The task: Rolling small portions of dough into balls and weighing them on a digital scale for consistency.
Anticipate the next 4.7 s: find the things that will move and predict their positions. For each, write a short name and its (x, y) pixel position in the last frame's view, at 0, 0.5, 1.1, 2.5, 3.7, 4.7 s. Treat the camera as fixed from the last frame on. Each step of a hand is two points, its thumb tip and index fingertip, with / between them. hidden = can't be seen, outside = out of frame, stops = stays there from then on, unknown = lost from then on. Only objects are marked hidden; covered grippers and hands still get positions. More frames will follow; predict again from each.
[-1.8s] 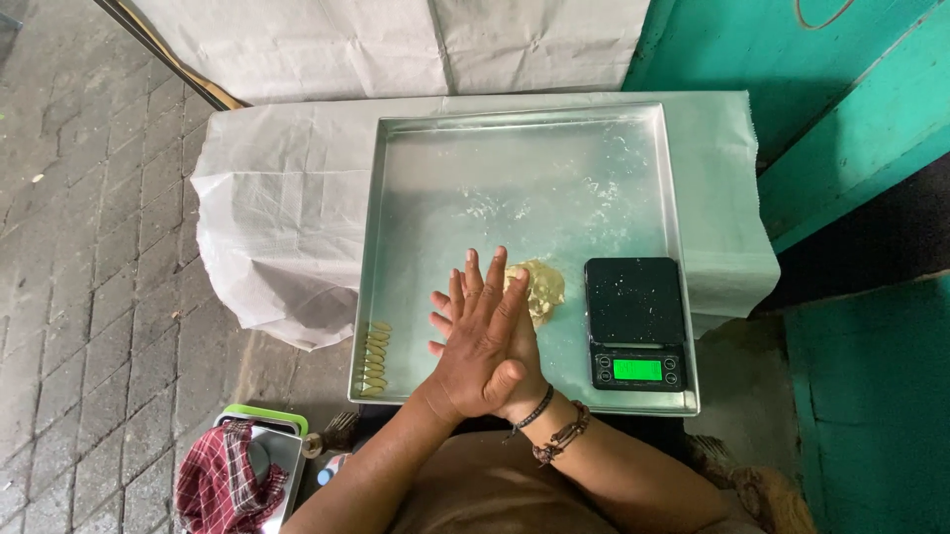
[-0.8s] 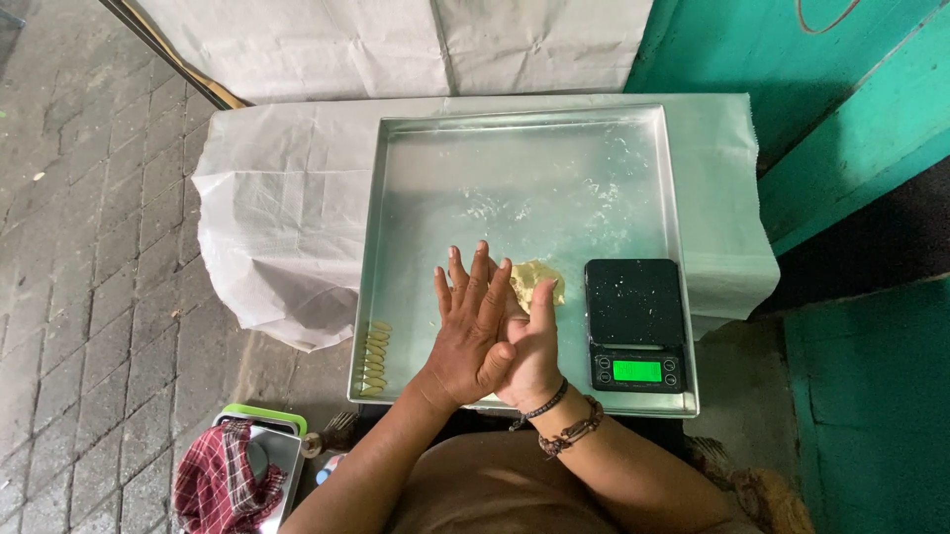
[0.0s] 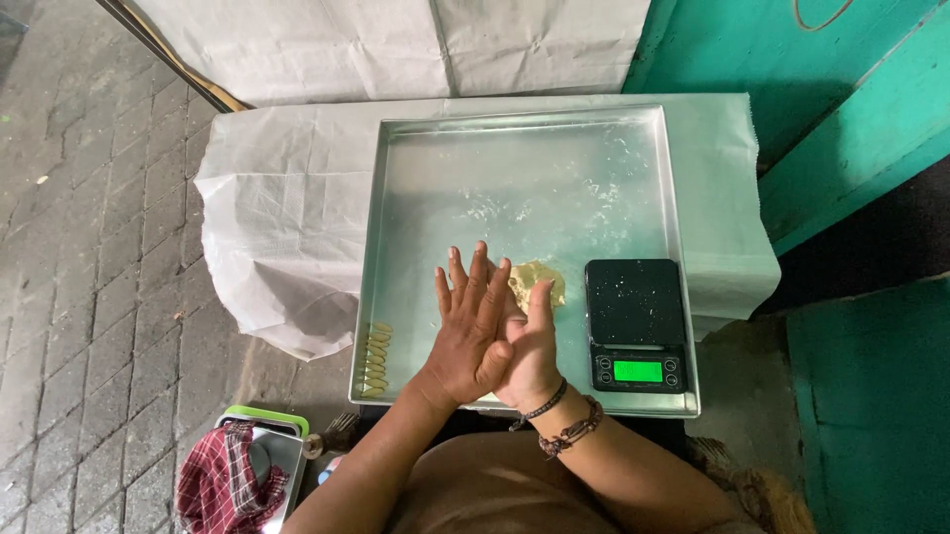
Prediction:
left hand: (517, 362)/(510, 265) (530, 381)/(523, 273) (529, 388)/(530, 276) (515, 356)/(506, 263) (535, 385)/(531, 273) (520, 359)/(507, 263)
right hand: (552, 278)/(472, 256) (553, 276)/(479, 253) (551, 277)/(477, 251) (547, 274)/(469, 255) (526, 267)/(457, 259) (542, 274)/(464, 254)

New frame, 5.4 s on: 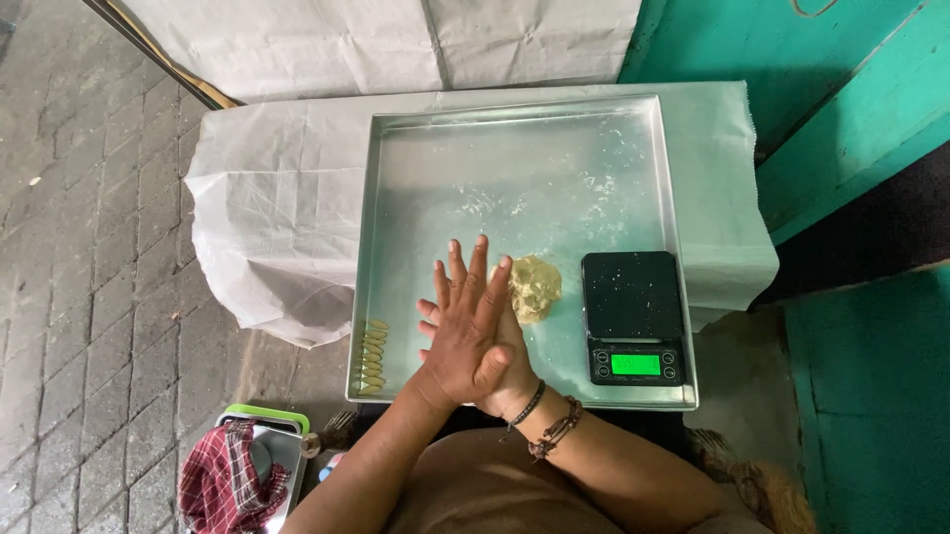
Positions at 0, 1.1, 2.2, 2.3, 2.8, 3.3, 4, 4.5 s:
left hand: (515, 359)/(506, 259) (526, 377)/(521, 268) (517, 375)/(517, 268) (510, 355)/(504, 257) (510, 364)/(510, 264) (523, 389)/(525, 273) (515, 375)/(516, 265) (530, 406)/(541, 285)
right hand: (515, 271)/(444, 264) (538, 272)/(463, 256) (535, 274)/(457, 261) (532, 276)/(455, 265) (544, 277)/(465, 254) (545, 279)/(471, 253) (553, 278)/(476, 250) (539, 283)/(463, 252)

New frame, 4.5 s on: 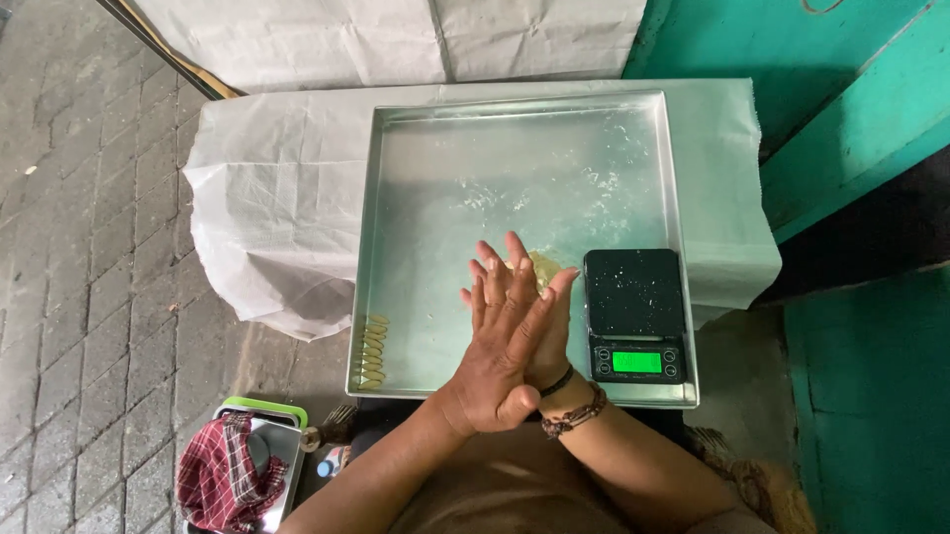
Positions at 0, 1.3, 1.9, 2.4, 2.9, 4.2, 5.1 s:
left hand: (535, 405)/(546, 284) (507, 393)/(536, 280) (470, 346)/(491, 247) (481, 368)/(506, 269) (476, 370)/(502, 275) (374, 266)/(368, 267) (377, 263)/(373, 282)
right hand: (543, 281)/(467, 250) (572, 281)/(512, 234) (523, 295)/(475, 259) (547, 290)/(493, 256) (503, 299)/(455, 274) (419, 334)/(414, 328) (391, 319)/(381, 317)

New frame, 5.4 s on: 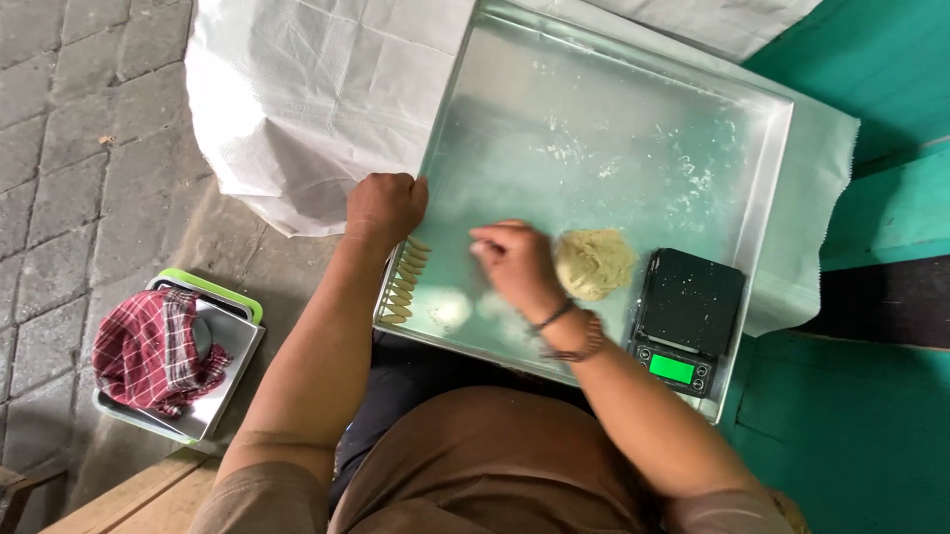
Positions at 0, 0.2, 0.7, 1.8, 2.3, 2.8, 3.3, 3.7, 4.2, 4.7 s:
small pale dough lump: hidden hidden hidden hidden (614, 275) (688, 305) (693, 307) (693, 307) hidden hidden
right hand: (482, 245)/(475, 233) (593, 234)/(592, 225) (583, 257)/(599, 258) (599, 274)/(600, 276) (620, 281)/(605, 268) (700, 309)/(691, 299) (725, 302)/(716, 290) (716, 304)/(709, 294) (683, 295)/(675, 288) (661, 288)/(654, 281)

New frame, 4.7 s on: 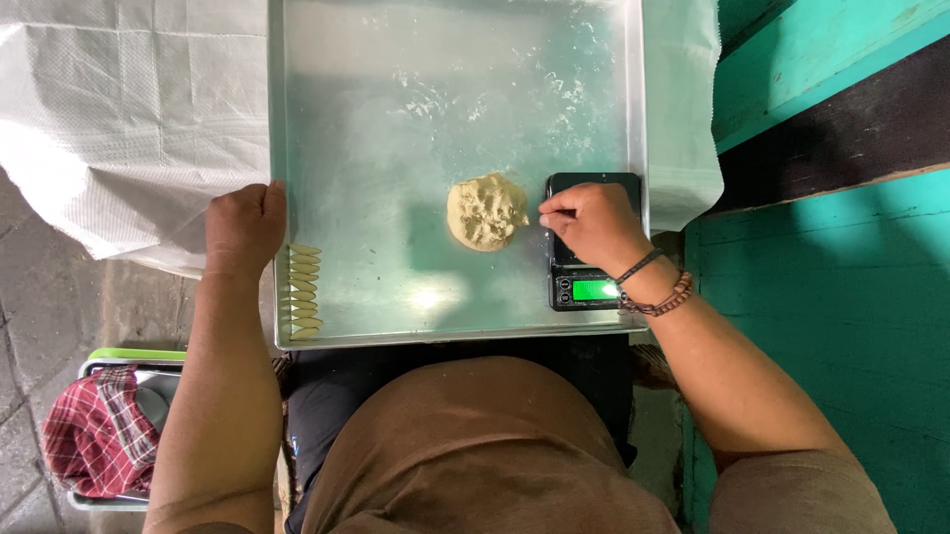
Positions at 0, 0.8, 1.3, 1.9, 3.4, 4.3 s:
left hand: (272, 186)/(272, 215) (272, 184)/(272, 215) (271, 185)/(271, 212) (307, 178)/(306, 163) (531, 326)/(539, 175) (560, 384)/(577, 226)
right hand: (549, 215)/(540, 211) (542, 212)/(539, 221) (603, 223)/(594, 222) (580, 225)/(572, 228) (549, 207)/(462, 168) (581, 216)/(489, 152)

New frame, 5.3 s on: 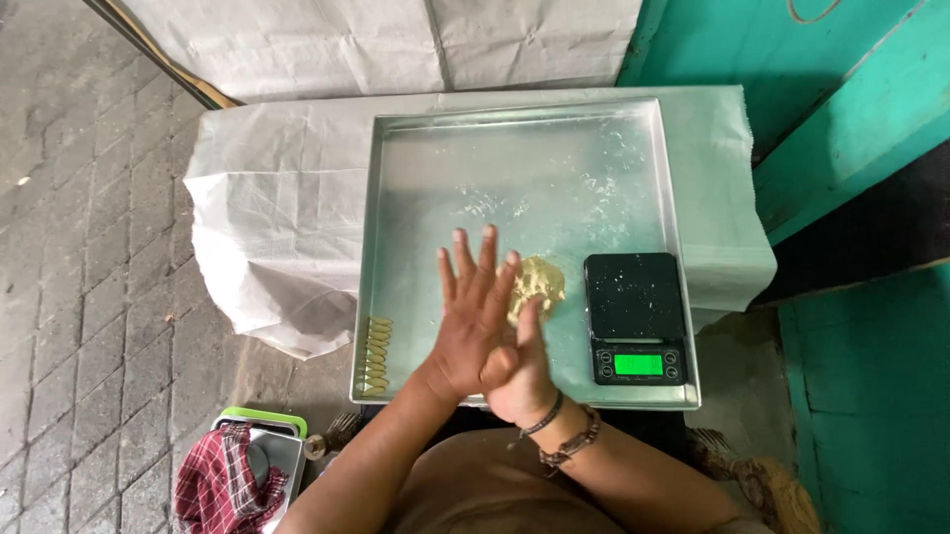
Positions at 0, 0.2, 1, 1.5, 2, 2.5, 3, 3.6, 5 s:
left hand: (519, 383)/(519, 262) (550, 438)/(562, 305) (550, 438)/(566, 299) (528, 383)/(528, 264) (527, 374)/(524, 264) (549, 428)/(561, 297) (534, 410)/(543, 279) (539, 410)/(540, 283) (521, 376)/(520, 263)
right hand: (546, 287)/(475, 261) (566, 291)/(485, 256) (539, 283)/(481, 255) (538, 279)/(467, 257) (562, 270)/(477, 246) (565, 273)/(482, 245) (565, 280)/(487, 248) (556, 268)/(487, 246) (560, 277)/(473, 248)

